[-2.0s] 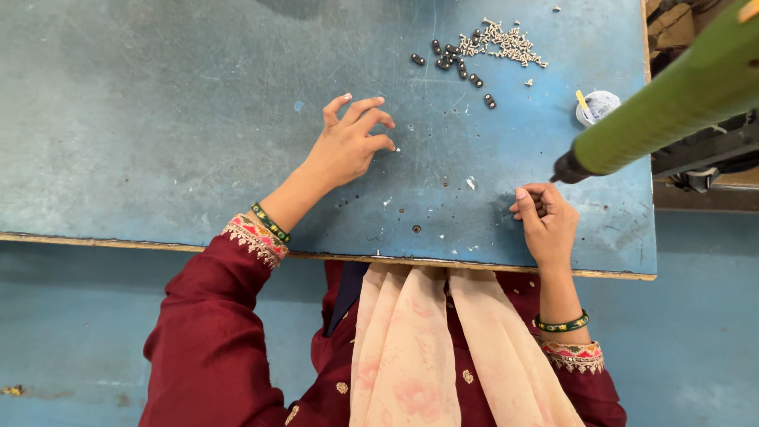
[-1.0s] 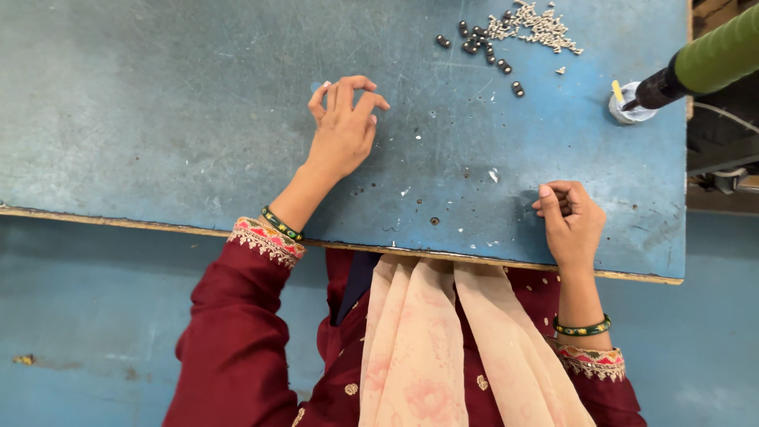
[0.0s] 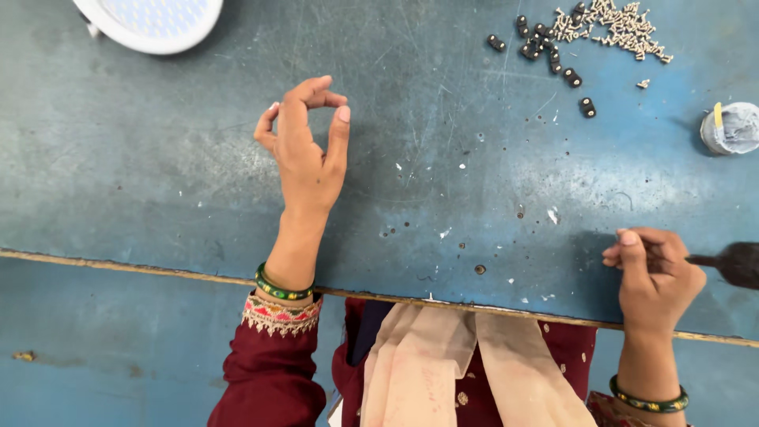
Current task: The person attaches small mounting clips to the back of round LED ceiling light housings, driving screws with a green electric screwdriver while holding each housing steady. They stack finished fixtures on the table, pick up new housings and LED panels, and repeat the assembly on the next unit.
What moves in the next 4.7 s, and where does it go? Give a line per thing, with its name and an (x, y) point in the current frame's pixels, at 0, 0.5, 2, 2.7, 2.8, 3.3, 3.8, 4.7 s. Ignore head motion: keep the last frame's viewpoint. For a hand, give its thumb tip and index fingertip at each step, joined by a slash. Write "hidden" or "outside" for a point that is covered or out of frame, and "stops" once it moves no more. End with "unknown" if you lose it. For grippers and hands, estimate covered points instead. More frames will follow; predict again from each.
left hand: (345, 112)/(327, 82) (358, 116)/(344, 91) (345, 109)/(328, 85) (342, 108)/(331, 86) (337, 103)/(321, 81) (332, 108)/(290, 75) (337, 100)/(302, 67) outside
right hand: (626, 231)/(620, 239) (643, 231)/(632, 242) (648, 232)/(635, 241) (647, 237)/(638, 244) (662, 239)/(649, 245) (685, 246)/(676, 254) unknown

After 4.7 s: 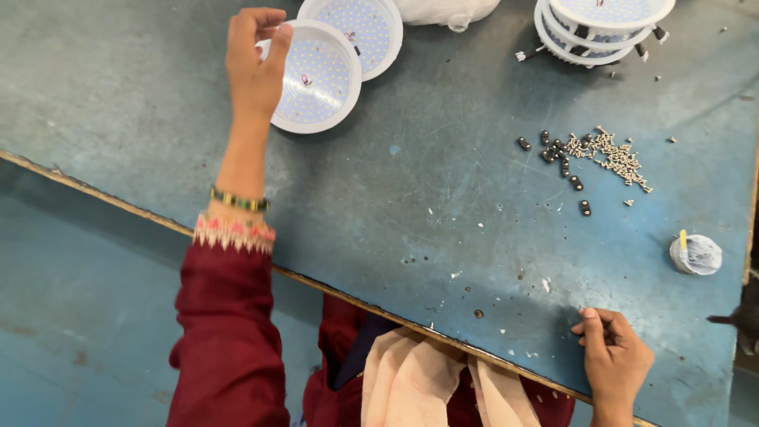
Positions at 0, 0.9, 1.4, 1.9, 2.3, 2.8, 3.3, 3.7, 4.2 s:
round white LED light housing: (308, 78) (300, 83) (299, 87) (337, 118) (443, 200) (452, 207) stops
round white LED light housing: (356, 32) (353, 29) (352, 23) (418, 88) (526, 197) (534, 203) stops
stack of white LED housings: outside outside outside outside outside outside outside (333, 59) (378, 77)
left hand: (296, 34)/(279, 18) (306, 48)/(296, 25) (305, 54)/(293, 36) (356, 93)/(355, 88) (475, 175)/(486, 148) (367, 15)/outside (347, 20)/(340, 11) (347, 128)/(338, 123) (365, 136)/(361, 132)
right hand: (590, 312)/(586, 312) (589, 346)/(590, 349) unknown

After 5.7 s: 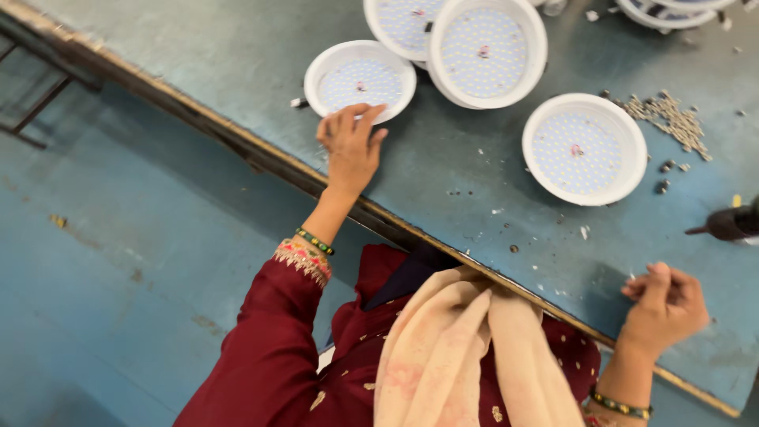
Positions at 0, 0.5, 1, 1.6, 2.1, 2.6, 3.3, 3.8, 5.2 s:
round white LED light housing: (584, 149) (578, 151) (587, 184) (597, 246) (592, 249) (571, 247) (574, 254) (564, 252) (567, 251)
left hand: (384, 131)/(382, 107) (369, 135)/(361, 116) (485, 182)/(488, 131) (503, 241)/(520, 225) (547, 258)/(577, 256) (549, 218)/(551, 203) (531, 265)/(552, 243) (562, 247)/(547, 230) (560, 243)/(547, 229)
right hand: (658, 266)/(647, 273) (605, 183)/(610, 186) (603, 225)/(618, 222) (582, 310)/(588, 311) (698, 386)/(741, 336) (703, 413)/(755, 344) (747, 350)/(679, 273) (607, 323)/(629, 283) outside

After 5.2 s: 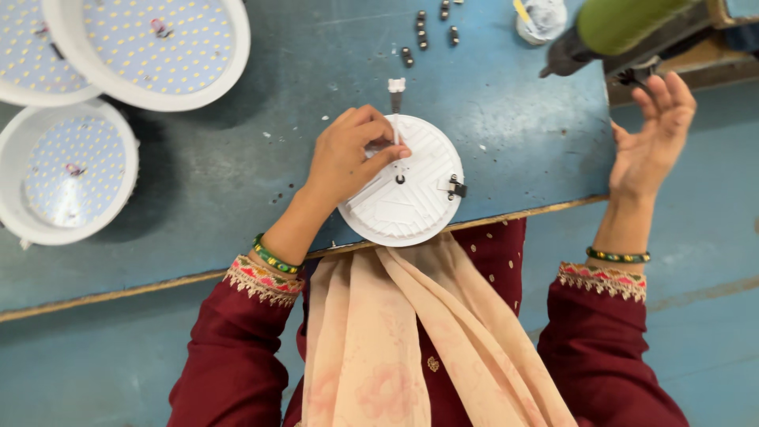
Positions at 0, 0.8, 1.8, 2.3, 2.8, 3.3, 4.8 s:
round white LED light housing: (400, 180) (401, 180) (399, 178) (395, 184) (428, 74) (415, 180) (402, 175)
left hand: (408, 152)/(389, 146) (420, 151)/(401, 142) (411, 142)/(395, 118) (368, 249)/(365, 178) (372, 97)/(364, 53) (351, 212)/(361, 170) (399, 153)/(387, 133)
right hand: (684, 116)/(670, 81) (406, 222)/(419, 168) (406, 245)/(415, 167) (414, 249)/(436, 174) (525, 53)/(475, 40) (466, 215)/(468, 153) (550, 342)/(559, 265)

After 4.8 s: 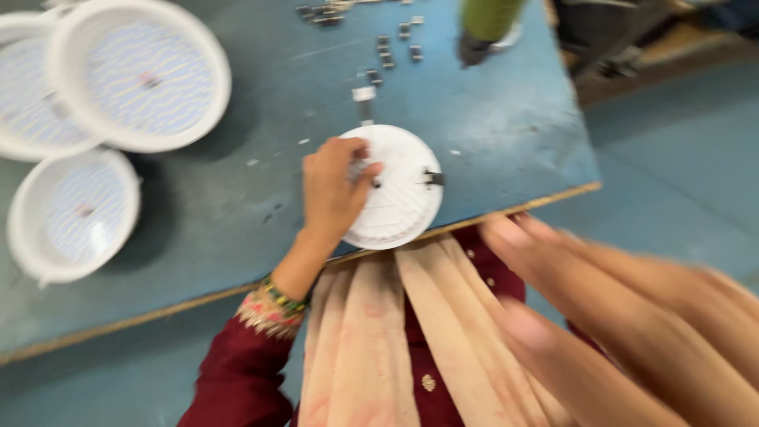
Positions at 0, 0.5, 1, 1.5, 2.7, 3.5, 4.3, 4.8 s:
small black two-screw clip: (374, 77) (374, 77) (374, 77) (374, 77) (374, 77) (374, 77) (374, 77) (355, 96)
left hand: (379, 166)/(365, 149) (385, 157)/(370, 144) (383, 157)/(376, 151) (377, 159)/(378, 140) (385, 180)/(375, 148) (383, 62)/(391, 54) (391, 70)/(393, 63) (376, 103)/(377, 89)
right hand: (506, 324)/(496, 246) (396, 329)/(340, 250) (375, 182)/(362, 140) (393, 187)/(385, 150) (385, 199)/(378, 165) (386, 211)/(386, 165) (395, 206)/(392, 161) (383, 217)/(383, 172)

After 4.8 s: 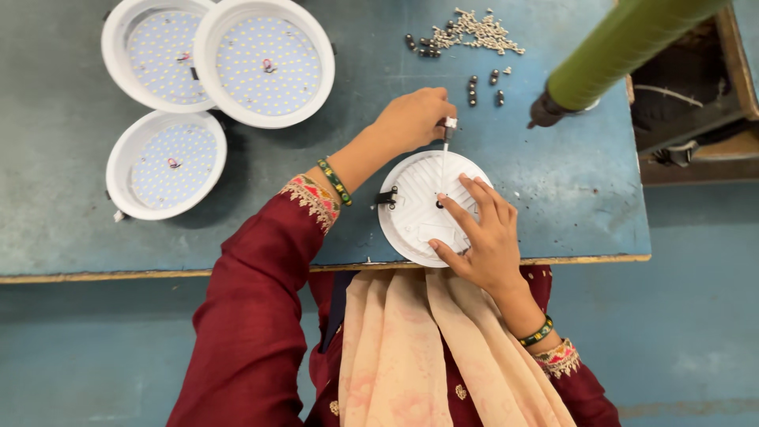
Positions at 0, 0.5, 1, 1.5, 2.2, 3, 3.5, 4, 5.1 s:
green electric screwdriver: (617, 50) (617, 50) (617, 50) (617, 50) (617, 50) (617, 50) (544, 129) (539, 130) (535, 126)
small black two-screw clip: (441, 123) (435, 134) (428, 146) (437, 186) (437, 193) (440, 197) (443, 194) stops
left hand: (443, 135)/(448, 123) (428, 145)/(426, 139) (417, 162)/(419, 150) (431, 191)/(436, 181) (426, 194)/(431, 186) (429, 194)/(432, 193) (439, 199)/(437, 192) (442, 203)/(439, 197) (441, 229)/(448, 187)
right hand: (431, 240)/(443, 198) (428, 240)/(440, 198) (429, 241)/(438, 203) (425, 237)/(437, 203) (426, 237)/(437, 205) (628, 169)/(602, 150) (617, 61)/(582, 59) (574, 133)/(525, 108) (601, 137)/(525, 106)

